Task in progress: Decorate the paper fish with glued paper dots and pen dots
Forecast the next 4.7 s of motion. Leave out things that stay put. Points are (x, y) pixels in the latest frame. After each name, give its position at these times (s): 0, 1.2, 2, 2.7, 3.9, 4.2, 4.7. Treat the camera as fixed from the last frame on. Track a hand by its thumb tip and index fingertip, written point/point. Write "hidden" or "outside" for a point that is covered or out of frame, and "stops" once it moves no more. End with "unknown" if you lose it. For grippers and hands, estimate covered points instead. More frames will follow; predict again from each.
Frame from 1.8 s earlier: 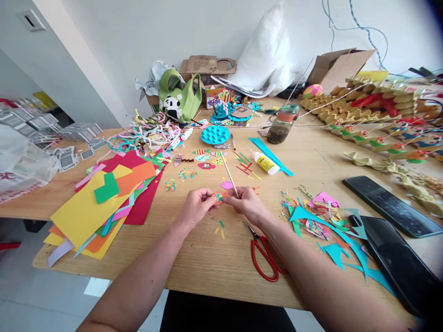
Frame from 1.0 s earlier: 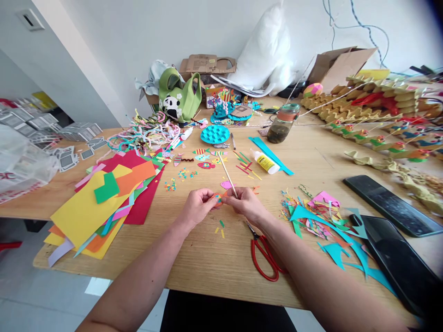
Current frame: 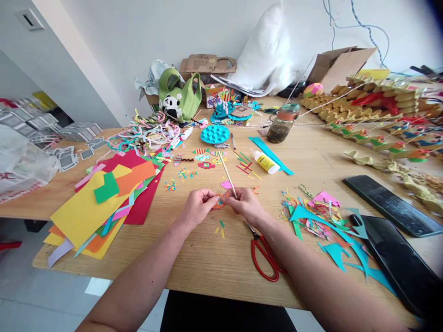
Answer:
orange paper fish with dots: (219, 203) (221, 202) (221, 204) (221, 204) (220, 194) stops

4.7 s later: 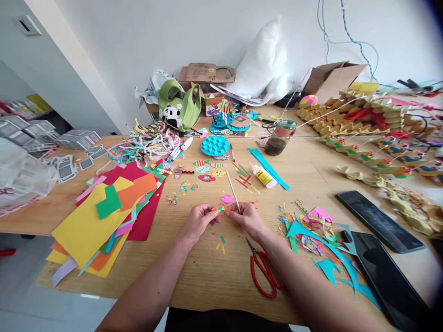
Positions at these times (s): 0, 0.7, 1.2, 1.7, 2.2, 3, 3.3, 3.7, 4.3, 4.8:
orange paper fish with dots: (221, 209) (220, 214) (220, 213) (221, 214) (222, 217) (222, 219) (222, 215) stops
left hand: (222, 211)/(219, 215) (225, 214)/(220, 219) (226, 216)/(221, 221) (226, 216)/(221, 222) (224, 218)/(218, 224) (224, 217)/(219, 221) (224, 215)/(218, 222) stops

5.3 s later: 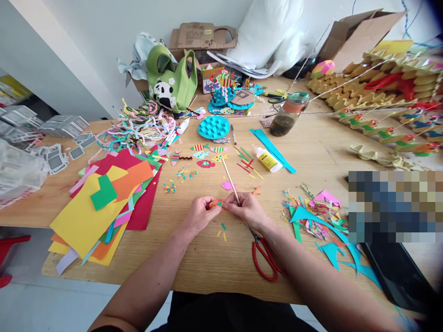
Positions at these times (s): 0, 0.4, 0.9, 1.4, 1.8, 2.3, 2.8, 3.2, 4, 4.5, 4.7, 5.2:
orange paper fish with dots: (217, 204) (218, 204) (217, 204) (218, 203) (220, 201) (220, 201) (221, 201) (221, 201) (221, 202) (219, 200) (220, 192) (223, 169)
thin wooden stick: (230, 181) (232, 181) (231, 180) (232, 181) (231, 180) (231, 180) (230, 180) (230, 180) (230, 182) (236, 178) (238, 171) (235, 150)
left hand: (223, 208)/(218, 211) (223, 207)/(218, 210) (224, 207)/(217, 211) (224, 207)/(217, 211) (223, 203)/(215, 210) (223, 204)/(216, 210) (223, 204)/(216, 210) (223, 204)/(215, 211) (223, 203)/(217, 209) (217, 194)/(214, 205) (206, 187)/(208, 198) (208, 189)/(208, 194)
right hand: (219, 206)/(225, 209) (220, 205)/(226, 209) (219, 206)/(226, 209) (221, 205)/(226, 209) (221, 205)/(222, 207) (221, 205)/(224, 207) (220, 204)/(223, 207) (220, 203)/(225, 208) (219, 206)/(225, 208) (223, 198)/(228, 204) (225, 191)/(229, 198) (225, 167)/(232, 174)

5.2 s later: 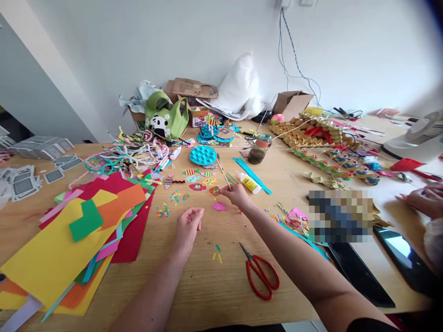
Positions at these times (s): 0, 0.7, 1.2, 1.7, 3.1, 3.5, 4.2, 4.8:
orange paper fish with dots: (215, 191) (211, 182) (211, 182) (211, 182) (211, 191) stops
thin wooden stick: (224, 174) (243, 152) (266, 152) (226, 199) (220, 170) (219, 173) (119, 287) outside
left hand: (205, 208)/(204, 214) (207, 209)/(204, 213) (211, 213)/(208, 215) (242, 239)/(232, 210) (209, 211)/(203, 205) (211, 214)/(205, 207) (181, 200)/(177, 196) (157, 197)/(152, 192)
right hand: (216, 189)/(222, 196) (237, 170)/(240, 174) (257, 172)/(260, 181) (224, 220)/(223, 228) (216, 187)/(222, 193) (222, 187)/(222, 190) (165, 266)/(163, 263) (116, 325)/(125, 315)

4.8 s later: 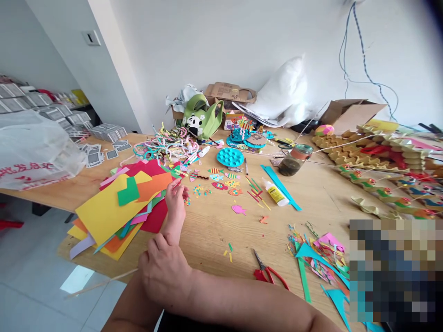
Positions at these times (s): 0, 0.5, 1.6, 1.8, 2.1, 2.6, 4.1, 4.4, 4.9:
thin wooden stick: (102, 283) (92, 300) (126, 269) (228, 204) (283, 231) (327, 233) (194, 238) (193, 239) (195, 236)
red paper strip: (260, 275) (260, 275) (256, 240) (228, 229) (248, 226) (297, 235) hidden hidden hidden
left hand: (185, 185)/(180, 180) (182, 184)/(177, 179) (247, 223)/(245, 222) (228, 205)/(227, 203) (252, 230)/(249, 224) (218, 242)/(216, 235) (190, 227)/(201, 230) stops
right hand: (140, 274)/(147, 270) (137, 279)/(146, 271) (162, 250)/(162, 256) (229, 216)/(228, 215) (257, 233)/(260, 237) (305, 241)/(310, 254) (226, 301)/(218, 256) (238, 276)/(231, 237) (252, 265)/(244, 232)

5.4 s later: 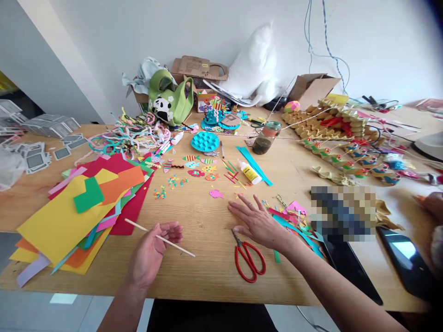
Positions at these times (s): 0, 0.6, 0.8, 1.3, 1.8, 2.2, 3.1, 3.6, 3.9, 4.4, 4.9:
thin wooden stick: (160, 238) (187, 217) (233, 179) (265, 178) (262, 187) stops
red-handled scissors: (247, 256) (247, 256) (247, 256) (247, 256) (247, 256) (247, 256) (247, 256) (247, 256) (242, 257) (249, 226) (238, 222)
slim pen: (221, 149) (221, 149) (221, 149) (221, 149) (221, 149) (221, 149) (221, 147) (249, 150) (246, 247) (248, 222) (226, 179)
left hand: (163, 223)/(177, 224) (188, 212)/(201, 207) (191, 214)/(196, 204) (203, 223)/(207, 214) (205, 221)/(209, 215) (206, 216)/(210, 211) (200, 214)/(206, 211) (202, 213)/(206, 211) (205, 216)/(208, 207) (208, 215)/(210, 203) (201, 210)/(202, 203)
right hand: (235, 226)/(230, 206) (207, 235)/(206, 241) (241, 202)/(239, 206) (270, 193)/(271, 197) (256, 185)/(256, 188) (217, 196)/(213, 195) (219, 149)/(223, 148) (253, 166)/(251, 165) (242, 252)/(247, 245) (249, 223)/(253, 222) (223, 184)/(219, 168)

